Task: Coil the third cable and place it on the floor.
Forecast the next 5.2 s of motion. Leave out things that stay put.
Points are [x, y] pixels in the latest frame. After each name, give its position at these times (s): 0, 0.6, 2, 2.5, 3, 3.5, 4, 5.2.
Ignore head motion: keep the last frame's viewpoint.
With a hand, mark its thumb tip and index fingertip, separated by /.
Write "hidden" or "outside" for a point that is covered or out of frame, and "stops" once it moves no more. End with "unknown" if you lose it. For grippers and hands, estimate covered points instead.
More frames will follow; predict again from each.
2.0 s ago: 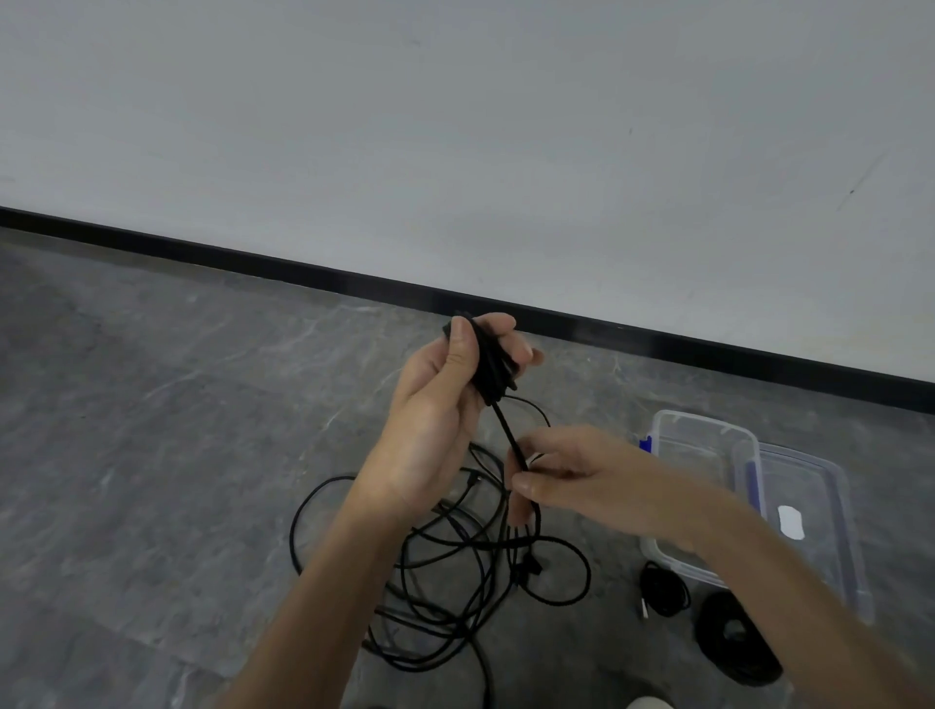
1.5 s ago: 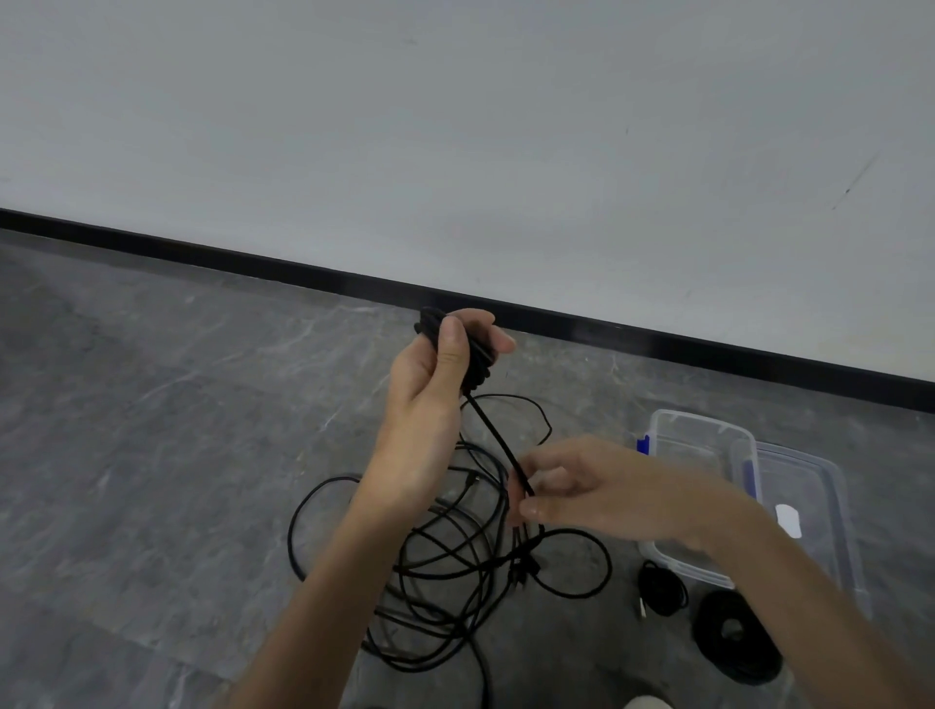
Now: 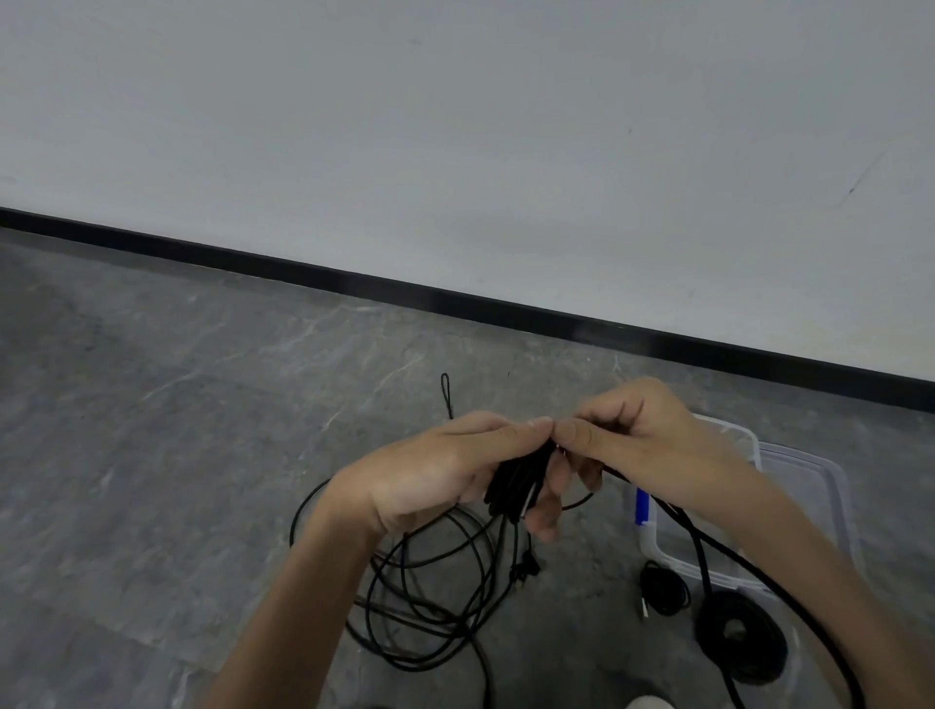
long black cable: [519, 475] [463, 385] [453, 350] [475, 364] [480, 396] [510, 416] [511, 411] [520, 411]
left hand: [552, 420]/[562, 494] [466, 324]/[486, 368] [492, 345]/[509, 348] [516, 375]/[517, 390] [522, 408]/[503, 447] [557, 438]/[539, 461] [558, 435]/[550, 447] [575, 435]/[561, 446]
right hand: [550, 420]/[538, 452] [593, 352]/[546, 400] [491, 451]/[491, 486] [513, 413]/[503, 487] [553, 371]/[506, 480] [531, 387]/[551, 373] [563, 388]/[582, 327] [598, 344]/[596, 333]

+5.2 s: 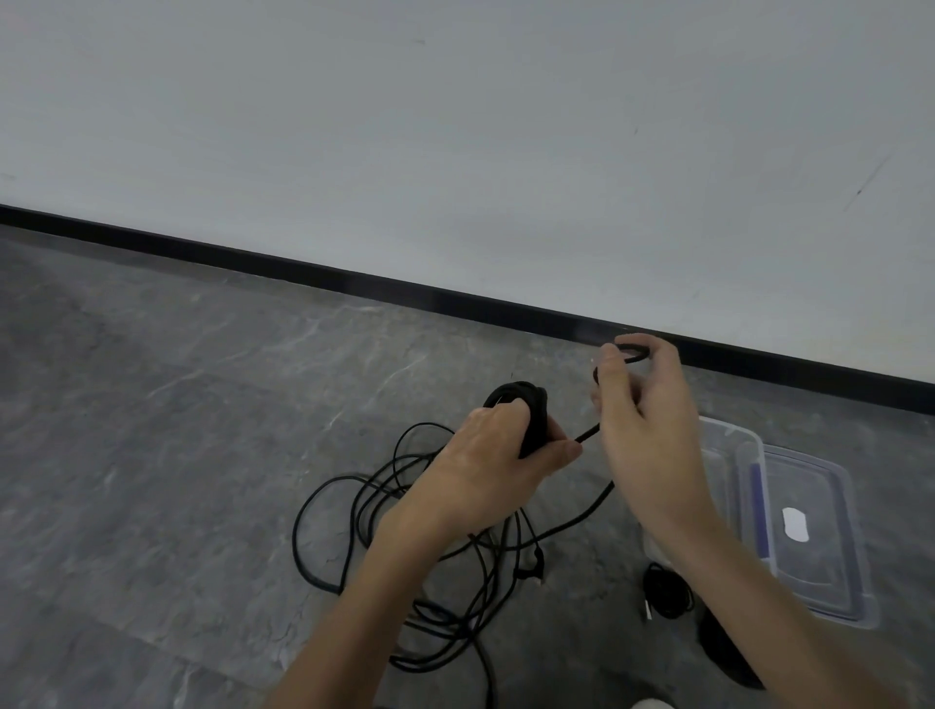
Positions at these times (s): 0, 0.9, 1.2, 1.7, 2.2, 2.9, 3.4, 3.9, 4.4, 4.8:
long black cable: [527, 412] [499, 399] [523, 432] [539, 453] [544, 462] [505, 432] [496, 417] [502, 422] [518, 412] [525, 414]
left hand: [582, 436]/[567, 448] [544, 421]/[535, 425] [577, 462]/[536, 474] [565, 468]/[551, 511] [584, 440]/[557, 489] [540, 405]/[526, 444] [523, 391]/[513, 430] [532, 392]/[522, 437] [557, 411]/[541, 459] [571, 413]/[546, 467]
right hand: [606, 345]/[603, 334] [604, 384]/[581, 357] [575, 389]/[575, 330] [560, 393]/[564, 352] [577, 372]/[562, 363] [567, 385]/[570, 354] [573, 401]/[572, 351] [588, 391]/[570, 366] [583, 369]/[593, 354] [585, 366]/[574, 346]

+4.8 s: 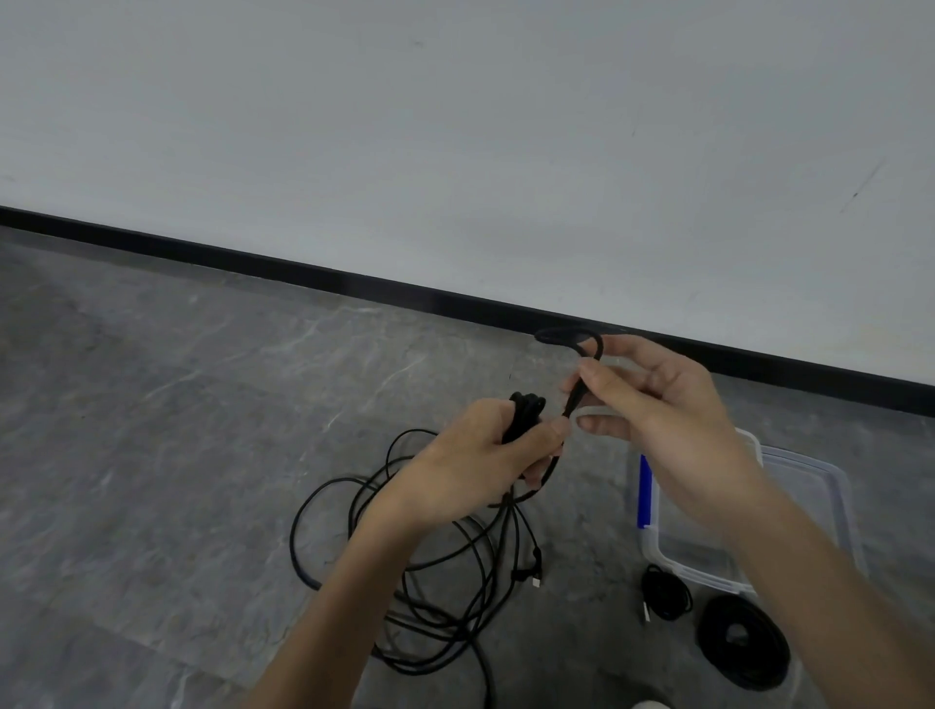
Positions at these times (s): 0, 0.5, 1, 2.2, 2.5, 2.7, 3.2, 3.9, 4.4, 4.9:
long black cable: [523, 417] [515, 416] [499, 414] [533, 453] [530, 449] [516, 440] [520, 424] [485, 398] [505, 417] [493, 395]
left hand: [568, 415]/[543, 469] [559, 419]/[536, 467] [538, 417]/[521, 466] [566, 410]/[543, 466] [570, 409]/[548, 463] [552, 397]/[538, 447] [533, 375]/[517, 424] [479, 341]/[467, 372] [508, 355]/[497, 394] [478, 335]/[473, 370]
right hand: [582, 368]/[571, 348] [562, 415]/[560, 366] [590, 402]/[567, 358] [585, 382]/[568, 363] [593, 337]/[582, 372] [596, 342]/[592, 343] [572, 358]/[544, 391] [552, 403]/[538, 378] [583, 371]/[560, 384] [577, 415]/[550, 414]

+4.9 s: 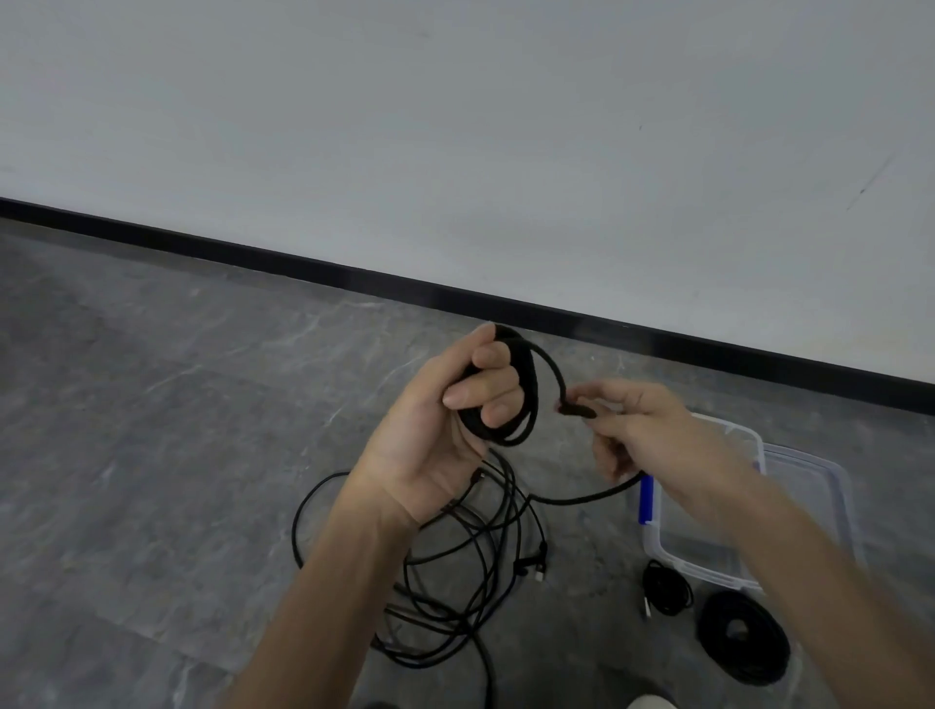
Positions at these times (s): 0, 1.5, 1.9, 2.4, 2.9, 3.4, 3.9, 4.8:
long black cable: [501, 387] [471, 381] [478, 382] [591, 454] [497, 386] [524, 420] [474, 371] [464, 351]
left hand: [487, 327]/[484, 361] [462, 314]/[478, 342] [476, 316]/[490, 351] [604, 396]/[577, 438] [485, 329]/[481, 358] [530, 362]/[523, 389] [448, 310]/[458, 329] [502, 356]/[494, 378]
right hand: [583, 409]/[556, 408] [572, 356]/[569, 373] [607, 360]/[571, 370] [638, 346]/[602, 356] [583, 374]/[550, 382] [628, 372]/[596, 378] [528, 442]/[519, 465] [518, 487]/[474, 478]

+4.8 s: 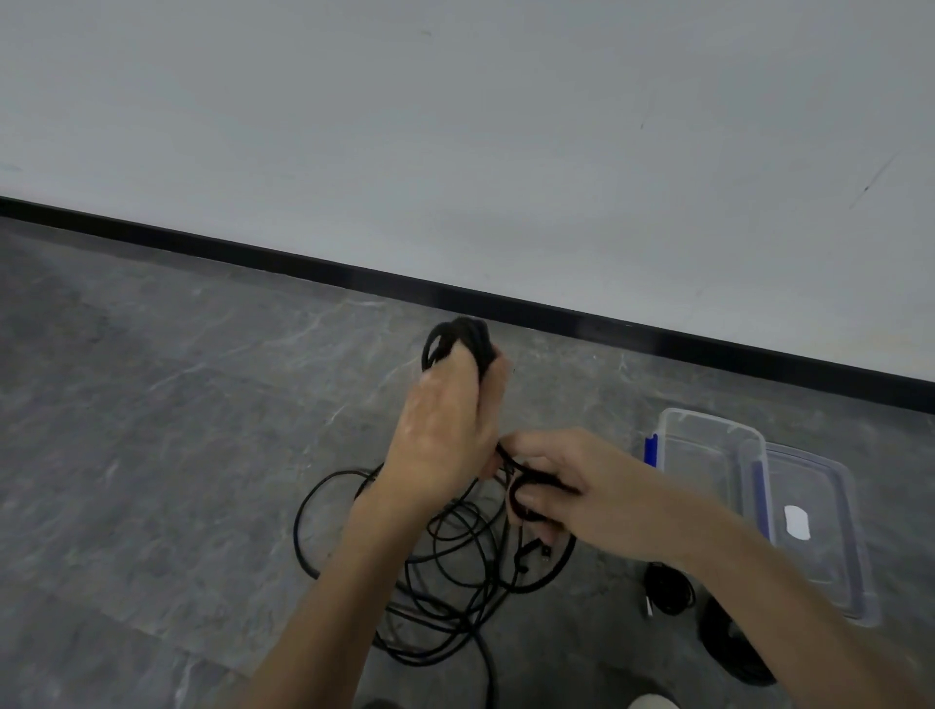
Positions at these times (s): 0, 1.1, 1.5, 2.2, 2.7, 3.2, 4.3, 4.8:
long black cable: [465, 348] [492, 391] [485, 378] [483, 398] [556, 432] [499, 379] [457, 347] [501, 394]
left hand: [502, 354]/[495, 376] [542, 403]/[511, 428] [528, 389]/[508, 403] [515, 400]/[489, 439] [591, 400]/[545, 454] [489, 316]/[478, 366] [505, 350]/[497, 360] [545, 382]/[513, 446]
right hand: [518, 485]/[474, 475] [553, 445]/[526, 414] [549, 425]/[536, 421] [552, 380]/[551, 416] [609, 343]/[587, 365] [546, 408]/[549, 440] [514, 458]/[516, 484] [534, 427]/[523, 445]

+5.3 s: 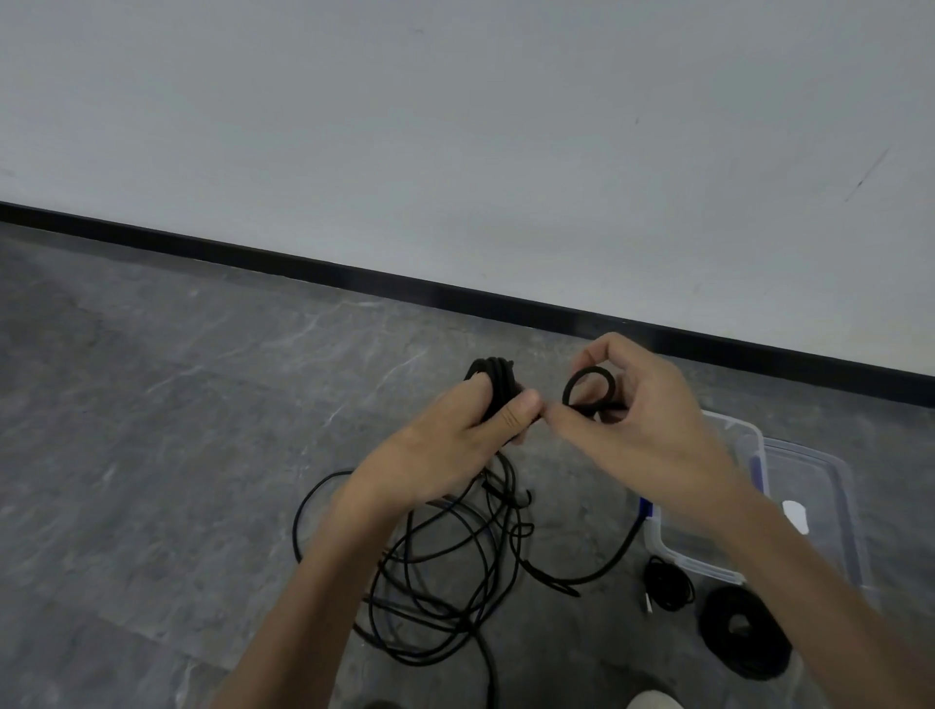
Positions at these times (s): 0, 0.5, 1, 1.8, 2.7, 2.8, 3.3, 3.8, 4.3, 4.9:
long black cable: [497, 383] [458, 351] [463, 375] [489, 391] [554, 440] [547, 423] [518, 376] [476, 353] [404, 336] [509, 390]
left hand: [555, 390]/[538, 424] [512, 374]/[496, 364] [507, 389]/[497, 384] [537, 396]/[499, 427] [572, 402]/[548, 444] [562, 381]/[544, 424] [492, 313]/[511, 353] [471, 306]/[481, 334] [422, 301]/[431, 322] [538, 350]/[538, 431]
right hand: [531, 405]/[563, 382] [549, 381]/[547, 377] [594, 389]/[546, 372] [556, 415]/[565, 379] [574, 376]/[557, 383] [577, 386]/[560, 392] [542, 416]/[541, 440] [508, 428]/[491, 447] [496, 449]/[466, 471] [536, 387]/[525, 443]

